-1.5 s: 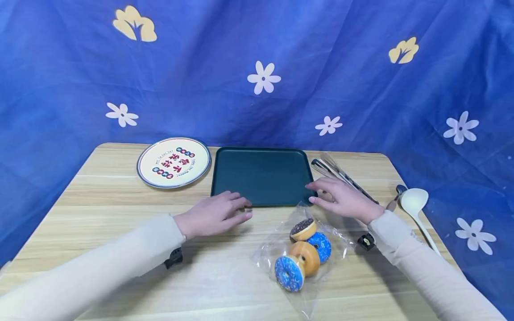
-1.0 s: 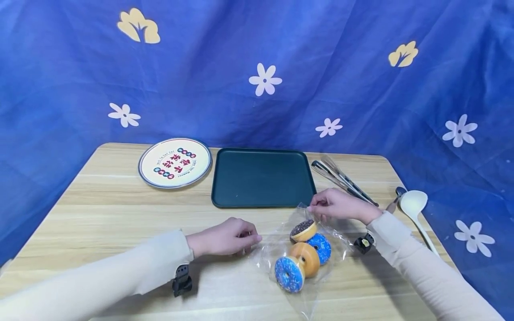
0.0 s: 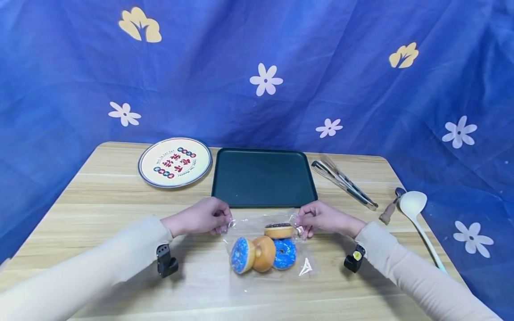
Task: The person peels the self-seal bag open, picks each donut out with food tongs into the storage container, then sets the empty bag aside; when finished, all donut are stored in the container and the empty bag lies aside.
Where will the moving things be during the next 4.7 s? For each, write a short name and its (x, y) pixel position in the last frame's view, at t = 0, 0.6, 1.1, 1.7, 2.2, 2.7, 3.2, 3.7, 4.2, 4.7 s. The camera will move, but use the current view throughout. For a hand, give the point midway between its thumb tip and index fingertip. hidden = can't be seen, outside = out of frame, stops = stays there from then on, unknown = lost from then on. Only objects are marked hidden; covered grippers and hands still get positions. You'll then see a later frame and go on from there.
clear plastic self-seal bag: (269, 245) (235, 246) stops
chocolate sprinkled donut: (279, 230) (252, 229) stops
blue sprinkled donut: (284, 254) (250, 252) stops
golden-brown donut: (263, 253) (228, 248) stops
blue sprinkled donut: (242, 255) (208, 248) stops
left hand: (215, 224) (194, 211) (216, 210) (234, 217) stops
right hand: (284, 227) (261, 230) (267, 212) (255, 214) (253, 213) (262, 209) (265, 210) (262, 219) (264, 217) (271, 220)

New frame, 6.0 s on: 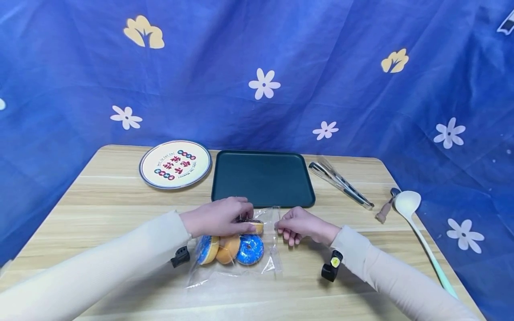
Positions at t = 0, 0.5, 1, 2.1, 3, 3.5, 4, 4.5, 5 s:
left hand: (239, 228) (237, 229) (238, 230) (238, 230) (238, 231) (238, 232) (235, 231) (221, 234) (218, 231)
right hand: (265, 232) (270, 234) (267, 240) (274, 256) (272, 266) (281, 255) (261, 242) stops

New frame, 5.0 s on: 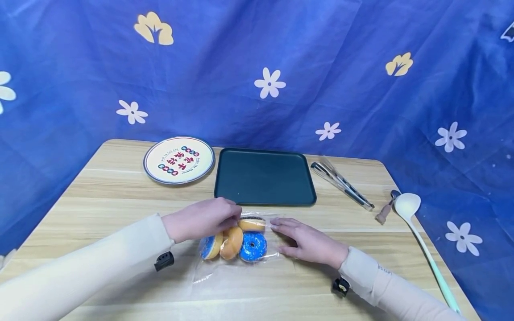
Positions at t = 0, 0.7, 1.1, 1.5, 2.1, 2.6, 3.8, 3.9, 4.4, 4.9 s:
clear plastic self-seal bag: (243, 246) (245, 236) stops
metal food tongs: (341, 184) (341, 184) (341, 184) (341, 184) (335, 177) (338, 174) (316, 213) (314, 215) (298, 217) (291, 215)
chocolate sprinkled donut: (252, 224) (252, 224) (252, 224) (252, 224) (252, 224) (252, 224) (252, 224) (252, 224) (252, 224) (248, 213)
left hand: (221, 226) (223, 210) stops
right hand: (261, 238) (259, 231) (267, 225) (313, 187) (333, 189) (335, 183) (315, 223) (311, 225) (301, 227) (296, 227)

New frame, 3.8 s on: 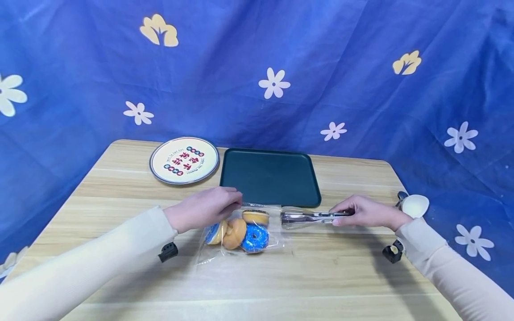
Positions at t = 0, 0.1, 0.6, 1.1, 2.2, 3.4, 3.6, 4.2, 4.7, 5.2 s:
metal food tongs: (316, 218) (314, 219) (299, 221) (292, 219) (306, 219) (280, 165) (272, 163) (265, 165) (273, 163) (298, 180)
chocolate sprinkled donut: (255, 217) (255, 217) (255, 217) (252, 216) (271, 219) (255, 159) (248, 156) (241, 156) stops
right hand: (319, 224) (315, 226) (305, 228) (300, 228) (317, 227) (287, 176) (276, 173) (268, 173) (276, 173) (303, 188)

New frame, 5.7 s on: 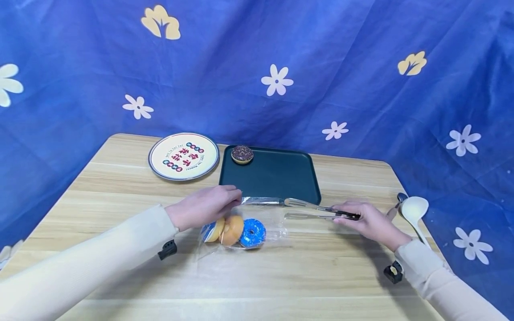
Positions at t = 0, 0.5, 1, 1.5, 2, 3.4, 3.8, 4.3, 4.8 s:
metal food tongs: (320, 211) (304, 227) (292, 227) (287, 225) (300, 219) (317, 171) (312, 172) (314, 173) (320, 182)
blue sprinkled donut: (253, 234) (253, 234) (253, 234) (246, 231) (258, 223) (291, 157) (287, 159) stops
right hand: (320, 216) (304, 229) (293, 228) (287, 223) (302, 221) (317, 179) (312, 181) (314, 181) (321, 187)

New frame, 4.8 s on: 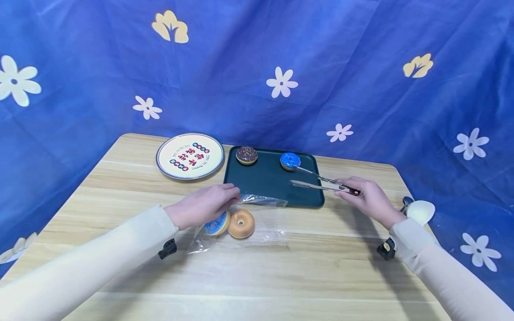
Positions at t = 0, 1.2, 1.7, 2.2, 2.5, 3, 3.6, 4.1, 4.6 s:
metal food tongs: (324, 183) (284, 217) (279, 217) (279, 216) (280, 215) (288, 216) (286, 216) (287, 215) (294, 215)
golden-brown donut: (241, 224) (241, 224) (236, 220) (234, 219) (234, 219) (240, 214) (240, 216) (240, 215) (248, 212)
right hand: (324, 188) (288, 215) (284, 214) (284, 214) (285, 216) (292, 217) (290, 216) (291, 217) (302, 219)

